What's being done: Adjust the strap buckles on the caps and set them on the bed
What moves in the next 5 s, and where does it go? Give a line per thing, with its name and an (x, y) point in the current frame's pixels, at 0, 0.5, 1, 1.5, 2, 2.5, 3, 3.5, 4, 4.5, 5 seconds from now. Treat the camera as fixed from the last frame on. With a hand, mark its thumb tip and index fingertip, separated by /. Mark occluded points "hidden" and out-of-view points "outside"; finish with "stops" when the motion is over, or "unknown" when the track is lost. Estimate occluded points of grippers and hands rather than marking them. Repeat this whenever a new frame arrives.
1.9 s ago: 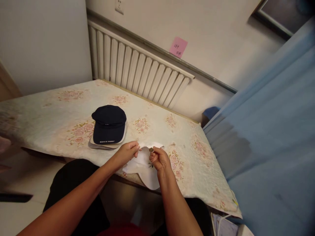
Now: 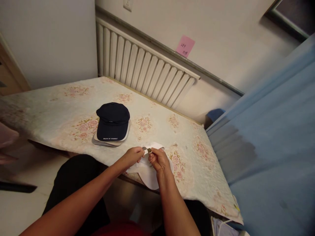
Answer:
left hand: (144, 152)/(143, 157) (146, 152)/(142, 158) (149, 152)/(144, 156) (145, 156)/(145, 157) (145, 155)/(142, 156) (145, 155)/(143, 156) (145, 155)/(144, 155) (144, 155)/(143, 156) (144, 155)/(143, 155) (144, 155)/(142, 155) (142, 159)/(143, 155)
right hand: (150, 148)/(153, 150) (150, 148)/(154, 150) (149, 149)/(151, 150) (148, 150)/(151, 151) (148, 150)/(150, 151) (148, 150)/(149, 151) (148, 151)/(150, 153) (147, 151)/(148, 153) (146, 152)/(148, 154) (146, 152)/(148, 152) (147, 152)/(149, 152)

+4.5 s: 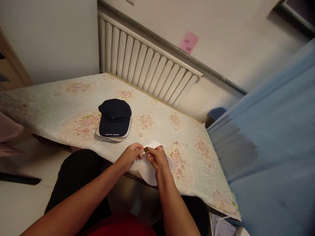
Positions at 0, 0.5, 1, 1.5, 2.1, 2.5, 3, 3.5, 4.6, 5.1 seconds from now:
white baseball cap: (150, 162) (150, 162) (149, 162) (150, 162) (150, 162) (149, 161) (149, 161) (149, 161) (168, 144) (174, 147)
left hand: (145, 151)/(144, 151) (144, 154)/(144, 151) (143, 156)/(144, 151) (143, 154)/(143, 151) (141, 154)/(141, 152) (135, 153)/(134, 156) (126, 157)/(137, 157) (134, 151)/(137, 146) (167, 142)/(172, 141) (166, 138)/(172, 139)
right hand: (147, 148)/(149, 149) (148, 148)/(150, 148) (147, 149)/(152, 150) (146, 151)/(148, 150) (145, 153)/(147, 151) (147, 152)/(149, 150) (148, 151)/(150, 151) (152, 150)/(154, 148) (178, 150)/(179, 148) (184, 155)/(185, 155)

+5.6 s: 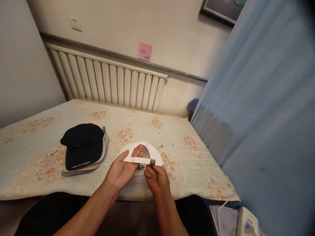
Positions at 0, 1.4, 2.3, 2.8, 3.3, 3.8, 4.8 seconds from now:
white baseball cap: (139, 157) (135, 159) (132, 161) (131, 162) (130, 161) stops
left hand: (130, 152)/(137, 146) (129, 160)/(137, 155) (124, 161)/(132, 153) (122, 162)/(130, 153) (121, 162)/(129, 153) (119, 163)/(128, 154) (118, 164)/(127, 155)
right hand: (152, 165)/(156, 161) (146, 164)/(149, 158) (142, 164)/(144, 159) (153, 165)/(151, 169) (148, 166)/(149, 168) (150, 164)/(152, 165) (149, 163)/(150, 165)

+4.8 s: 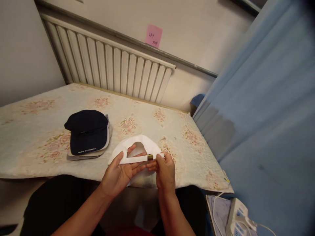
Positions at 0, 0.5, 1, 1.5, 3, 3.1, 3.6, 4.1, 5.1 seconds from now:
white baseball cap: (136, 151) (136, 151) (136, 151) (136, 151) (141, 146) (141, 146) (143, 150) (143, 150) (147, 154)
left hand: (127, 152)/(135, 145) (126, 153)/(134, 145) (126, 154)/(135, 147) (127, 154)/(137, 148) (120, 147)/(128, 139) (122, 148)/(129, 140) (126, 153)/(132, 145) (120, 148)/(130, 140) (134, 150)/(142, 143)
right hand: (157, 154)/(158, 155) (157, 153)/(156, 157) (152, 154)/(154, 150) (153, 156)/(156, 153) (159, 152)/(158, 146) (160, 152)/(159, 146) (163, 152)/(159, 149) (165, 153)/(162, 149) (154, 158)/(152, 150)

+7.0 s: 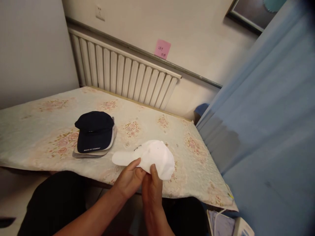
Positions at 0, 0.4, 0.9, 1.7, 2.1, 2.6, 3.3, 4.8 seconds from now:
white baseball cap: (149, 158) (147, 156) (149, 155) (146, 168) (144, 164) (140, 154) (140, 152) (145, 156)
left hand: (142, 158)/(146, 151) (135, 156)/(136, 145) (141, 161)/(142, 146) (131, 155)/(143, 158) (132, 156)/(142, 159) (134, 153)/(141, 152) (129, 151)/(132, 145) (143, 158)/(146, 152)
right hand: (156, 164)/(158, 154) (161, 160)/(162, 151) (158, 160)/(161, 151) (162, 161)/(153, 157) (158, 164)/(148, 162) (153, 168)/(151, 160) (155, 167)/(154, 163) (148, 163)/(149, 154)

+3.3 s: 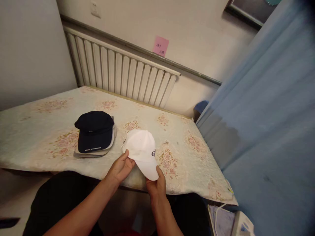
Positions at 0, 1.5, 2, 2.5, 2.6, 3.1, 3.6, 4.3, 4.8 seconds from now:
white baseball cap: (141, 151) (146, 154) (150, 154) (150, 154) (150, 154) (151, 154) (153, 153) (154, 151) (152, 151)
left hand: (130, 150)/(133, 144) (144, 157)/(147, 151) (143, 161)/(144, 146) (138, 155)/(139, 148) (137, 156)/(139, 148) (137, 154)/(138, 146) (140, 157)/(141, 150) (132, 154)/(141, 153) (132, 154)/(137, 147)
right hand: (156, 165)/(155, 161) (148, 161)/(149, 152) (155, 158)/(157, 151) (151, 159)/(155, 149) (150, 158)/(154, 149) (159, 157)/(160, 149) (147, 159)/(147, 154) (159, 155)/(158, 148) (161, 158)/(162, 152)

